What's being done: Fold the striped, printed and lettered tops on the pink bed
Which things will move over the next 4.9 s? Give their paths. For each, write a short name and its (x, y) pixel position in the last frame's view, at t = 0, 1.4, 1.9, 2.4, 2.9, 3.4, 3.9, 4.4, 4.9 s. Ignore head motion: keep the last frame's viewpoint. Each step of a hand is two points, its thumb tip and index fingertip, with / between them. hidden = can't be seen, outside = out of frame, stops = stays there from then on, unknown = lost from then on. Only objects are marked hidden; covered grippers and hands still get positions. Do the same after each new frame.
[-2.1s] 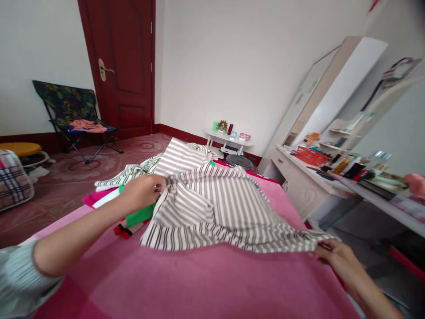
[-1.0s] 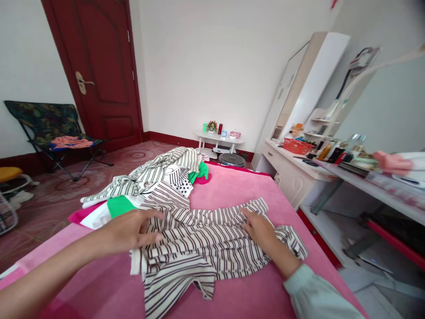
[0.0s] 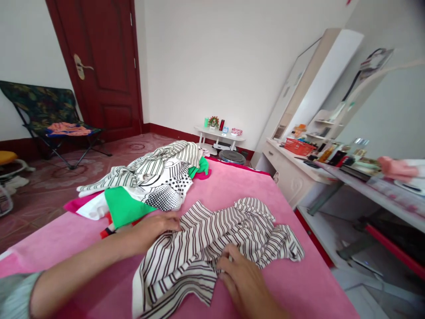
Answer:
white T-shirt with dark stripes: (216, 241) (230, 259) (240, 216) (237, 187) (234, 191) (234, 191) (236, 196) (214, 235) (212, 239)
left hand: (176, 245)/(186, 243) (198, 290)/(204, 231) (160, 190)/(155, 180) (201, 114)/(207, 99) (211, 213)/(215, 202) (213, 217)/(217, 204) (214, 220)/(222, 205) (203, 192)/(205, 185) (200, 206)/(202, 198)
right hand: (225, 278)/(216, 274) (246, 220)/(252, 198) (318, 235)/(319, 226) unknown

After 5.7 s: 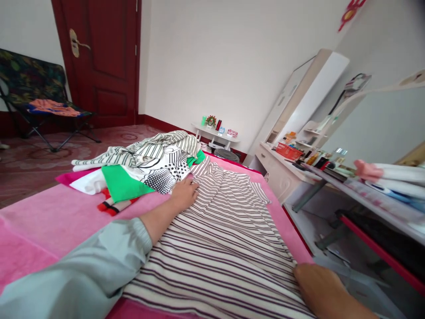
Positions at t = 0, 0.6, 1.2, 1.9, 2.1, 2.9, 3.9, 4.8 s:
white T-shirt with dark stripes: (222, 230) (224, 210) (225, 208) (214, 206) (215, 205) (222, 206) (220, 203) (222, 209)
left hand: (198, 192)/(199, 186) (197, 190)/(200, 185) (199, 189)/(201, 184) (203, 170)/(204, 162) (209, 167)/(208, 156) (216, 174)/(215, 175) (221, 178)/(220, 179) unknown
right hand: (306, 281)/(295, 280) (258, 190)/(263, 184) (270, 191)/(270, 189) (240, 188)/(242, 184) (241, 188)/(242, 184) (242, 185)/(240, 183) (234, 182)/(233, 181) (240, 183)/(242, 179)

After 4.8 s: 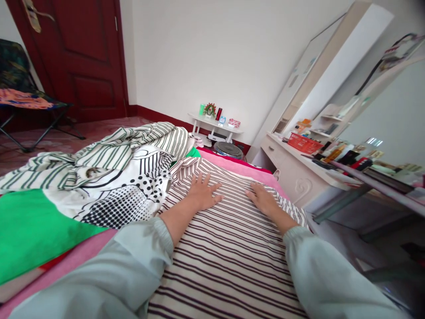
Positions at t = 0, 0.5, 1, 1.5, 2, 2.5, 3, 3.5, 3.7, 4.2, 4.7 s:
white T-shirt with dark stripes: (224, 230) (217, 232) (214, 229) (219, 234) (219, 234) (219, 234) (219, 234) (219, 234) (219, 234) (219, 234) (231, 238)
right hand: (249, 193)/(250, 185) (222, 187)/(222, 178) (217, 176)/(217, 168) (214, 176)/(214, 168) (233, 204)/(234, 192) (249, 231)/(252, 217) (254, 231)/(253, 219) (255, 231)/(253, 220) (255, 231)/(254, 220) (274, 236)/(273, 223) (302, 235)/(293, 225)

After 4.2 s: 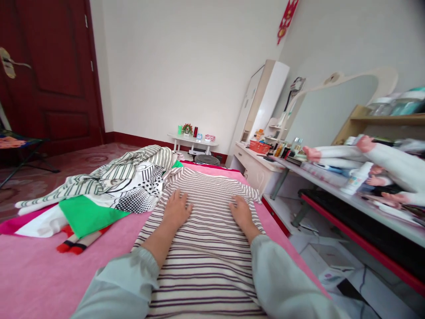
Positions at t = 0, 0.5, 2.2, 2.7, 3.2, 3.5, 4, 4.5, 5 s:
white T-shirt with dark stripes: (207, 223) (214, 222) (204, 233) (209, 230) (208, 224) stops
right hand: (234, 202)/(234, 196) (250, 198)/(246, 196) outside/(297, 306) (320, 299)/(313, 297) (255, 237)/(248, 225) (236, 212)/(241, 203) (223, 205)/(226, 198) stops

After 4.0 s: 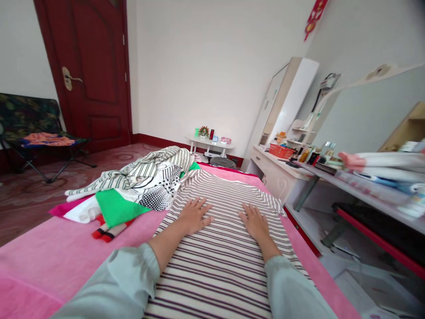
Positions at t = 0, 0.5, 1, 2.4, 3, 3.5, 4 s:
white T-shirt with dark stripes: (222, 229) (222, 229) (222, 229) (225, 215) (226, 217) (222, 214) (225, 211)
right hand: (240, 212)/(243, 204) (242, 212)/(244, 205) (241, 212)/(244, 205) (254, 179)/(257, 176) (240, 210)/(240, 197) (212, 235)/(207, 228) (205, 210)/(200, 209)

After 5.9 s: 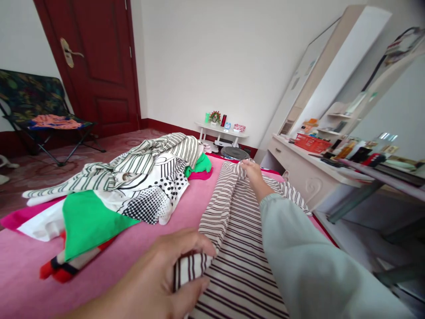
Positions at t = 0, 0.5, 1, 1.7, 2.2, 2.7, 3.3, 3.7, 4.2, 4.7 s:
white T-shirt with dark stripes: (242, 226) (250, 223) (252, 221) (252, 220) (253, 233) (253, 233) (253, 233) (253, 233) (256, 250) (263, 252)
left hand: (206, 276)/(210, 257) (284, 315)/outside (253, 235)/(245, 213) (254, 234)/(248, 214) (253, 236)/(247, 214) (253, 238)/(247, 216) (252, 253)/(243, 220) outside outside unknown
right hand: (240, 164)/(240, 161) (245, 183)/(246, 177) (244, 181)/(246, 172) (250, 182)/(252, 179) (230, 174)/(233, 169) (237, 190)/(239, 182) (251, 225)/(252, 210) (252, 225)/(253, 210) (254, 225)/(254, 211) (256, 225)/(254, 212)

